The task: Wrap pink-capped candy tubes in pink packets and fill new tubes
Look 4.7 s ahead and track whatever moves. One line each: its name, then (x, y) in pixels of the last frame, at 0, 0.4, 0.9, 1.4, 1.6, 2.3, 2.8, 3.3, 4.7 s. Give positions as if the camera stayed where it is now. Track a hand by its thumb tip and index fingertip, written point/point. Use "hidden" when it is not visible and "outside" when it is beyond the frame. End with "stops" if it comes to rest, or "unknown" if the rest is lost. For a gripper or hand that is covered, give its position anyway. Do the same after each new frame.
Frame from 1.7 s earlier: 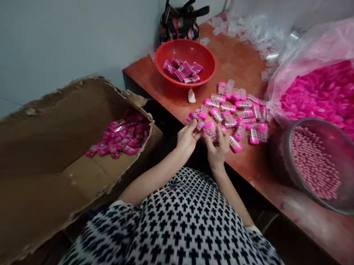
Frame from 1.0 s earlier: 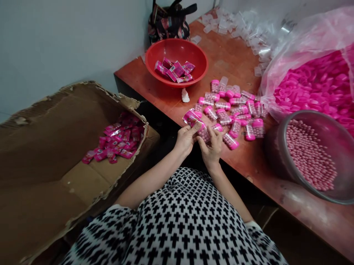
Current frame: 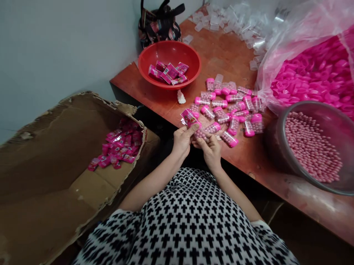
pink-capped candy tube: (199, 133) (199, 133) (198, 131) (193, 132) (188, 131) hidden hidden hidden hidden
pink printed packet sleeve: (190, 119) (191, 119) (192, 119) (187, 123) (185, 128) hidden hidden hidden hidden
pink-capped candy tube: hidden hidden hidden (194, 112) (194, 112) (194, 112) (194, 112) (193, 112) (198, 135)
pink printed packet sleeve: hidden hidden hidden hidden hidden hidden (195, 123) (190, 133) (192, 121)
left hand: (201, 124)/(195, 131) (200, 127)/(197, 132) (196, 126)/(197, 134) (195, 131)/(195, 135) (195, 138)/(194, 143) (189, 120)/(191, 118) (193, 130)/(193, 124) (192, 133)/(191, 136) (196, 125)/(194, 126)
right hand: (199, 138)/(201, 134) (200, 139)/(201, 136) (198, 138)/(201, 136) (199, 140)/(200, 137) (194, 137)/(197, 138) (206, 130)/(204, 128) (197, 124)/(201, 119) (199, 113)/(192, 110) (196, 137)/(196, 140)

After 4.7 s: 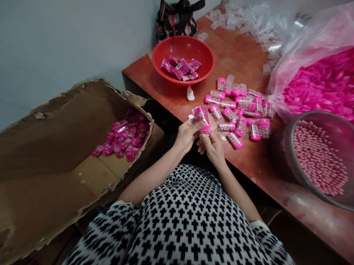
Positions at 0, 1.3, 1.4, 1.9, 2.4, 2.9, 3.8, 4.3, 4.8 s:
left hand: (205, 122)/(202, 124) (205, 123)/(202, 131) (206, 124)/(202, 132) (202, 123)/(201, 132) (206, 121)/(206, 128) (198, 119)/(205, 123) (199, 125)/(201, 127) (202, 124)/(202, 129) (204, 126)/(204, 134)
right hand: (203, 134)/(202, 138) (205, 131)/(202, 138) (204, 132)/(202, 138) (205, 132)/(200, 138) (203, 136)/(202, 131) (208, 131)/(206, 134) (207, 131)/(204, 134) (207, 129)/(204, 133) (207, 132)/(209, 131)

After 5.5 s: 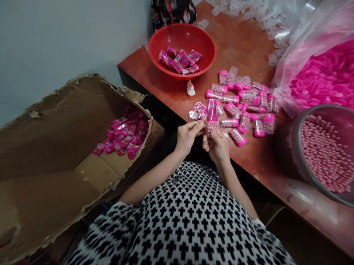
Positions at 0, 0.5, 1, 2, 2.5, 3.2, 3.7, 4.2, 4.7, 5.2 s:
pink-capped candy tube: (211, 127) (209, 125) (211, 125) (204, 131) (207, 130) (201, 134) (197, 136) (199, 135) (196, 131) hidden
pink printed packet sleeve: (212, 111) (209, 112) (211, 112) (202, 120) (206, 119) (196, 123) (194, 123) (192, 123) (192, 127) hidden
left hand: (204, 123)/(205, 122) (204, 122)/(204, 124) (204, 128)/(206, 132) (204, 127)/(204, 133) (205, 129)/(206, 134) (198, 127)/(202, 135) (198, 128)/(199, 134) (197, 128)/(201, 133) (201, 137)/(201, 142) (188, 103)/(185, 95)
right hand: (211, 129)/(208, 133) (208, 131)/(206, 133) (209, 131)/(207, 133) (204, 136)/(202, 140) (207, 134)/(205, 139) (201, 137)/(200, 142) (204, 139)/(200, 138) (204, 140)/(204, 142) (199, 135)/(202, 134) (201, 136)/(200, 138)

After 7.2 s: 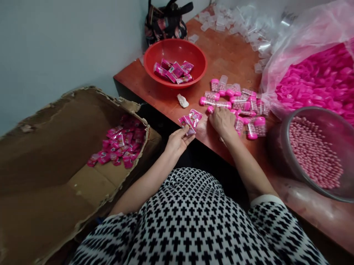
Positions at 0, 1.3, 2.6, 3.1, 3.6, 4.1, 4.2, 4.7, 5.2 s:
pink-capped candy tube: (213, 112) (201, 138) (202, 136) (198, 133) (97, 144) hidden hidden hidden hidden
pink printed packet sleeve: (187, 125) (198, 127) (198, 122) (195, 128) (97, 143) hidden hidden hidden hidden
pink-capped candy tube: (224, 128) (224, 128) (224, 128) (224, 128) (224, 128) (224, 128) (224, 128) (224, 128) (215, 129)
pink printed packet sleeve: hidden hidden hidden hidden hidden (195, 118) (196, 118) (196, 138) (183, 130)
left hand: (190, 125)/(189, 129) (197, 121)/(197, 131) (204, 131)/(201, 134) (202, 136)/(200, 141) (144, 124)/(156, 119) (193, 118)/(195, 116) (196, 120)/(198, 118) (200, 138)/(197, 140) (184, 129)/(184, 131)
right hand: (212, 114)/(214, 113) (201, 137)/(200, 141) (206, 138)/(206, 135) (204, 139)/(205, 138) (197, 135)/(197, 138) (204, 128)/(204, 131) (204, 124)/(206, 122) (206, 130)/(210, 129) (215, 125)/(222, 120)

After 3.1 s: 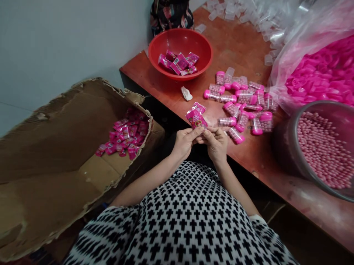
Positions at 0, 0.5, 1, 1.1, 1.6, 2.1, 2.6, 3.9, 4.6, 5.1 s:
pink-capped candy tube: (199, 124) (101, 130) hidden hidden hidden hidden hidden hidden hidden hidden
pink printed packet sleeve: (196, 120) (101, 130) hidden hidden hidden hidden hidden hidden hidden hidden
pink-capped candy tube: (227, 121) (227, 121) (227, 121) (227, 121) (227, 121) (218, 123) (209, 124) (201, 130) (202, 128) (198, 128)
pink printed packet sleeve: hidden hidden (198, 111) (199, 111) (198, 131) (186, 123) (185, 118) (188, 118) (197, 114) (193, 117)
left hand: (203, 127)/(201, 133) (146, 113)/(158, 110) (196, 111)/(198, 109) (198, 113)/(200, 111) (201, 131)/(199, 133) (186, 121)/(186, 123) (184, 116)/(185, 118) (187, 114)/(190, 117) (203, 118)/(199, 125) (201, 123)/(200, 128)
right hand: (205, 131)/(207, 130) (198, 126)/(199, 130) (206, 121)/(206, 124) (206, 116)/(209, 115) (208, 122)/(213, 122) (218, 118)/(225, 113) (210, 122)/(217, 118) (198, 132)/(197, 136) (199, 131)/(199, 135) (203, 133)/(203, 130)

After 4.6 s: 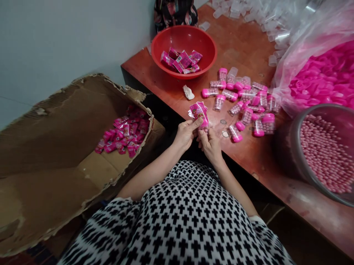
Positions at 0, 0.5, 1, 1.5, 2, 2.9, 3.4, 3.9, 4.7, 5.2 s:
pink-capped candy tube: (203, 128) (200, 128) (128, 117) hidden hidden hidden hidden hidden hidden hidden
pink printed packet sleeve: (199, 113) (195, 117) (128, 117) hidden hidden hidden hidden hidden hidden hidden
pink-capped candy tube: (235, 133) (235, 133) (235, 133) (235, 133) (235, 133) (211, 132) (207, 135) (207, 133) (208, 131) (201, 128)
pink printed packet sleeve: hidden hidden hidden (200, 111) (199, 126) (192, 120) (195, 119) (203, 115) (206, 116) (198, 124)
left hand: (205, 118)/(201, 125) (202, 123)/(201, 128) (161, 111)/(170, 110) (197, 112)/(198, 110) (203, 128)/(201, 129) (194, 119)/(194, 123) (197, 116)/(198, 123) (210, 121)/(205, 125) (212, 128)/(208, 135) (205, 135)/(204, 138)
right hand: (201, 131)/(200, 135) (204, 133)/(204, 130) (203, 129)/(203, 132) (208, 118)/(210, 118) (205, 125)/(209, 118) (217, 134)/(213, 133) (210, 136)/(207, 136) (211, 134)/(208, 136) (213, 132)/(211, 135) (204, 135)/(209, 133)

